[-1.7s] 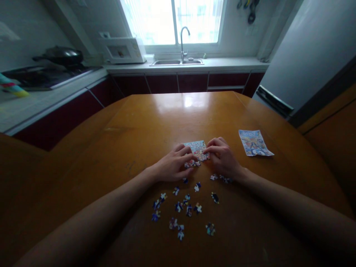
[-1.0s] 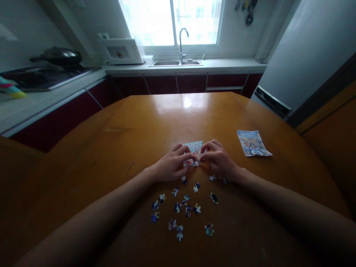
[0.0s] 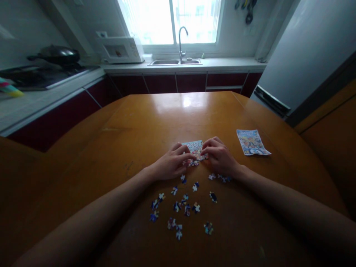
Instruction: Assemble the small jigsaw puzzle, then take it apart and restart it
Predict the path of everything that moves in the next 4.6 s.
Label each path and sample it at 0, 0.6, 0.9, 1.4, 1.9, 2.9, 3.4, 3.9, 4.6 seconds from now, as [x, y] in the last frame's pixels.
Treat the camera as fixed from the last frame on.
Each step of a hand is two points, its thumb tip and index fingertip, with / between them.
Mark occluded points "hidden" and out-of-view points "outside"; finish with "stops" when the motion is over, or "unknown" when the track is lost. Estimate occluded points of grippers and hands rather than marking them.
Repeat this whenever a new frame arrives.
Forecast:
blue and white puzzle piece: [185, 198] [185, 198] [185, 198] [184, 201] [189, 188] [201, 163] stops
right hand: [207, 153]/[201, 158] [214, 146]/[209, 148] [213, 145]/[208, 145] [188, 201]/[185, 201] [193, 188]/[193, 189] [203, 163]/[203, 163] [204, 163]/[204, 163] [207, 160]/[204, 165] [212, 149]/[207, 154]

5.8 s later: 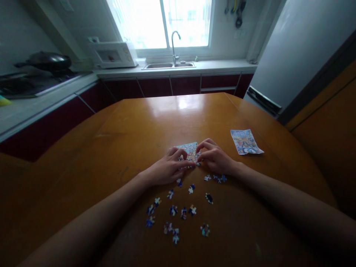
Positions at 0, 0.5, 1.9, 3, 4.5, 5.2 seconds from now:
teal multicolored puzzle piece: [205, 230] [205, 230] [205, 230] [205, 230] [204, 221] [202, 214]
left hand: [185, 170]/[196, 166] [185, 169]/[196, 166] [185, 170]/[195, 166] [188, 170]/[195, 160] stops
right hand: [204, 159]/[197, 165] [204, 154]/[200, 160] [203, 160]/[199, 166] [193, 175]/[184, 177] [213, 223]/[205, 224] [207, 210]/[207, 215]

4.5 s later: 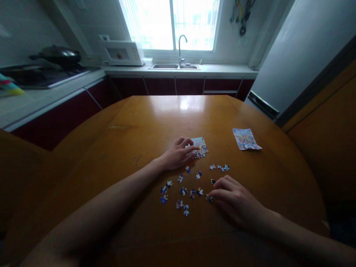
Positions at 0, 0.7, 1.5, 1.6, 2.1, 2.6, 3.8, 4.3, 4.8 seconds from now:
teal multicolored puzzle piece: [210, 198] [209, 193] [207, 153] [207, 153] [208, 154] [207, 153] hidden hidden hidden
left hand: [194, 154]/[200, 150] [194, 154]/[200, 150] [199, 157]/[205, 152] [200, 157]/[206, 152] [202, 158]/[207, 154] [200, 153]/[204, 149] [188, 154]/[189, 142] [188, 155]/[189, 144] [191, 152]/[192, 143]
right hand: [218, 200]/[210, 201] [212, 190]/[212, 194] [210, 153]/[209, 155] [209, 153]/[209, 155] [210, 154]/[208, 155] [214, 151]/[210, 153] [210, 152]/[205, 150] [210, 153]/[205, 153] [212, 151]/[208, 152]

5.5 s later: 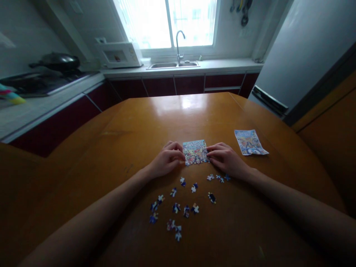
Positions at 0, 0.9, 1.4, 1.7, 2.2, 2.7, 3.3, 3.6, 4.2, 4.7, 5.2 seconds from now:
purple puzzle piece: [154, 218] [154, 218] [154, 218] [154, 218] [154, 218] [154, 218] [154, 218] [154, 218] [156, 226] stops
left hand: [178, 160]/[185, 163] [181, 161]/[190, 164] [176, 155]/[182, 157] [174, 153]/[181, 154] [177, 153]/[182, 155] [178, 153]/[182, 155] [176, 148]/[179, 147] [161, 200]/[160, 200] [150, 226]/[158, 223] [153, 233]/[150, 233] [155, 233]/[153, 233]
right hand: [210, 159]/[206, 159] [211, 158]/[206, 159] [215, 152]/[211, 155] [217, 159]/[216, 163] [216, 173]/[215, 177] [221, 153]/[217, 153] [223, 150]/[219, 150] [222, 151]/[219, 151] stops

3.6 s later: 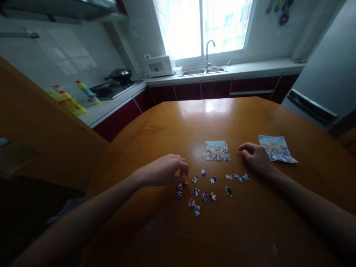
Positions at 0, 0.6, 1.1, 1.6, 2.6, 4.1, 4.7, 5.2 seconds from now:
left hand: [186, 179]/[185, 180] [176, 198]/[182, 198] [177, 203]/[175, 203] [179, 204]/[177, 204] [179, 177]/[180, 179] [182, 184]/[182, 181] [183, 182]/[185, 181] [181, 178]/[183, 177]

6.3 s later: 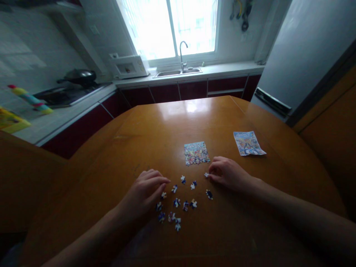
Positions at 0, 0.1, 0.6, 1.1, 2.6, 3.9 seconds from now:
pale lilac puzzle piece: [207, 175] [208, 169] [207, 161] stops
left hand: [164, 184]/[170, 185] [172, 178]/[178, 178] [197, 165]/[205, 164] [202, 169]/[209, 166] [201, 166]/[207, 163] [198, 160]/[205, 156]
right hand: [210, 176]/[211, 177] [210, 170]/[212, 171] [210, 163]/[211, 164] [210, 164]/[212, 166] [214, 161]/[210, 165] [220, 155]/[214, 159]

